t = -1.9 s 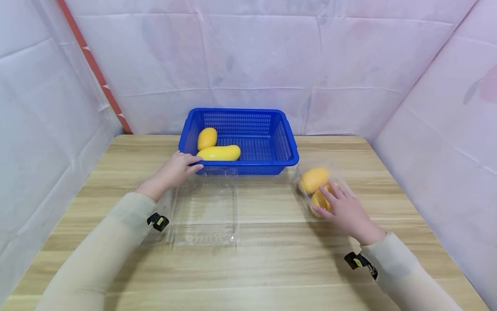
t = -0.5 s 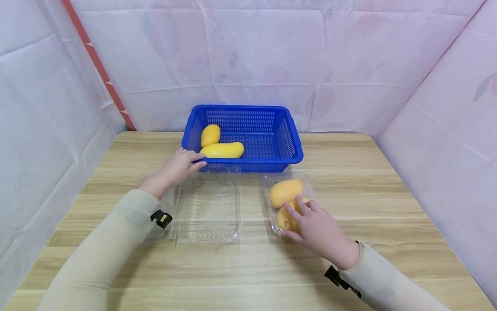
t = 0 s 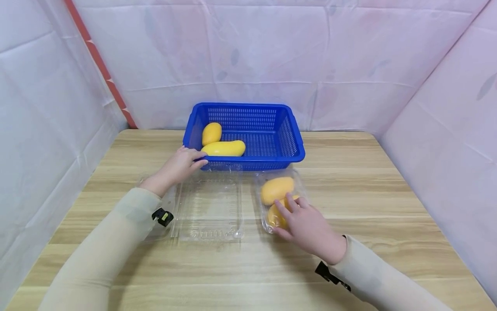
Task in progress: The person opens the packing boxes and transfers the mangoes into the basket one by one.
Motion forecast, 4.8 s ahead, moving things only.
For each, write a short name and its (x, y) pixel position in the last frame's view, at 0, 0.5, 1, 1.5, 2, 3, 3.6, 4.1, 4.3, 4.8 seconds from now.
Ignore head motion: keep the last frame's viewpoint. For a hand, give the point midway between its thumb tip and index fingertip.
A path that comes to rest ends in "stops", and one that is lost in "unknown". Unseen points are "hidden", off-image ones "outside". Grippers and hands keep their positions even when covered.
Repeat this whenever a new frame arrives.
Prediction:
orange-yellow mango: (283, 213) (278, 211) (273, 210) (273, 210) (280, 205) stops
left hand: (213, 159) (213, 159) (213, 159) (215, 157) (250, 219) (258, 230) (263, 226) (265, 225) (264, 226) (262, 221)
right hand: (282, 218) (277, 216) (271, 214) (274, 215) (262, 223) (265, 224) (263, 217) (264, 215) (265, 216) (267, 224)

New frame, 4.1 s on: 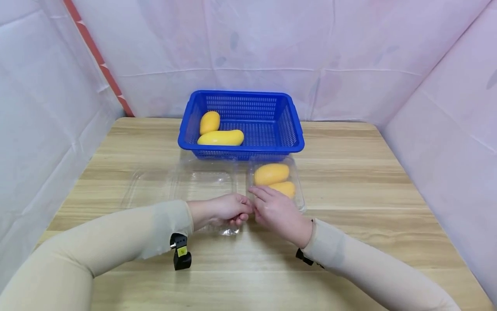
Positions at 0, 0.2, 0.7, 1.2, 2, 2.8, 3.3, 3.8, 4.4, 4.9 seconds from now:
clear plastic clamshell box: (275, 185) (275, 185) (275, 188) (275, 191) (280, 195) (282, 197) (282, 197) (281, 199) (281, 198) (282, 194)
orange-yellow mango: (279, 193) (279, 193) (278, 195) (277, 203) (281, 207) (283, 209) (284, 209) (282, 212) (279, 211) (273, 208)
left hand: (262, 215) (261, 217) (259, 211) (249, 174) (259, 173) (263, 175) (263, 176) (265, 175) (263, 179) (258, 177)
right hand: (261, 206) (262, 207) (263, 214) (258, 172) (257, 168) (256, 170) (257, 171) (261, 169) (286, 151) (316, 142)

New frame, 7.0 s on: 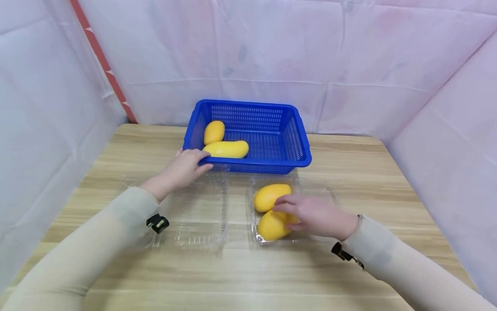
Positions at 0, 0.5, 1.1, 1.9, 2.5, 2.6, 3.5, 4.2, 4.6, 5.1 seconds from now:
orange-yellow mango: (277, 224) (276, 225) (276, 225) (276, 224) (277, 225) (277, 225) (280, 221) (282, 215) stops
left hand: (217, 160) (218, 163) (219, 163) (219, 162) (219, 163) (219, 163) (219, 163) (218, 164) (209, 140) (195, 134)
right hand: (288, 222) (283, 229) (285, 227) (285, 227) (287, 227) (286, 227) (291, 222) (294, 216) (296, 215) (297, 214)

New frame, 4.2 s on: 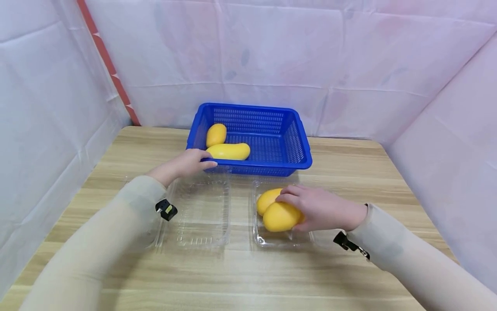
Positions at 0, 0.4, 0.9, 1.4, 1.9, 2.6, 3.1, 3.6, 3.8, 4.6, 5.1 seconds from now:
orange-yellow mango: (283, 217) (286, 215) (286, 214) (283, 211) (279, 206) (285, 196) (286, 183) (287, 166) (288, 162) (287, 154) (284, 149)
left hand: (220, 166) (211, 143) (197, 137) stops
right hand: (294, 218) (296, 217) (297, 216) (295, 213) (289, 209) (297, 198) (297, 184) (299, 167) (299, 164) (298, 155) (294, 149)

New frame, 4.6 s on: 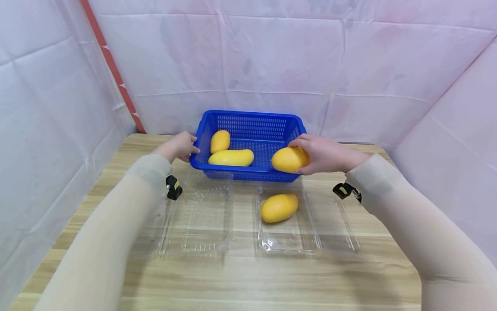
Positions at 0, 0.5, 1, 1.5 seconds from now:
orange-yellow mango: (290, 160) (287, 155) (283, 150) (277, 147)
right hand: (302, 161) (298, 155) (294, 151) (288, 147)

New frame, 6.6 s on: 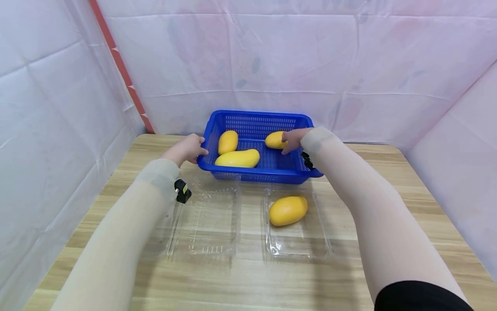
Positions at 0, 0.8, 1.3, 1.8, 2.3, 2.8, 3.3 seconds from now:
right hand: (290, 145) (295, 148) (297, 156) (297, 163) (300, 174) (300, 180) (300, 186)

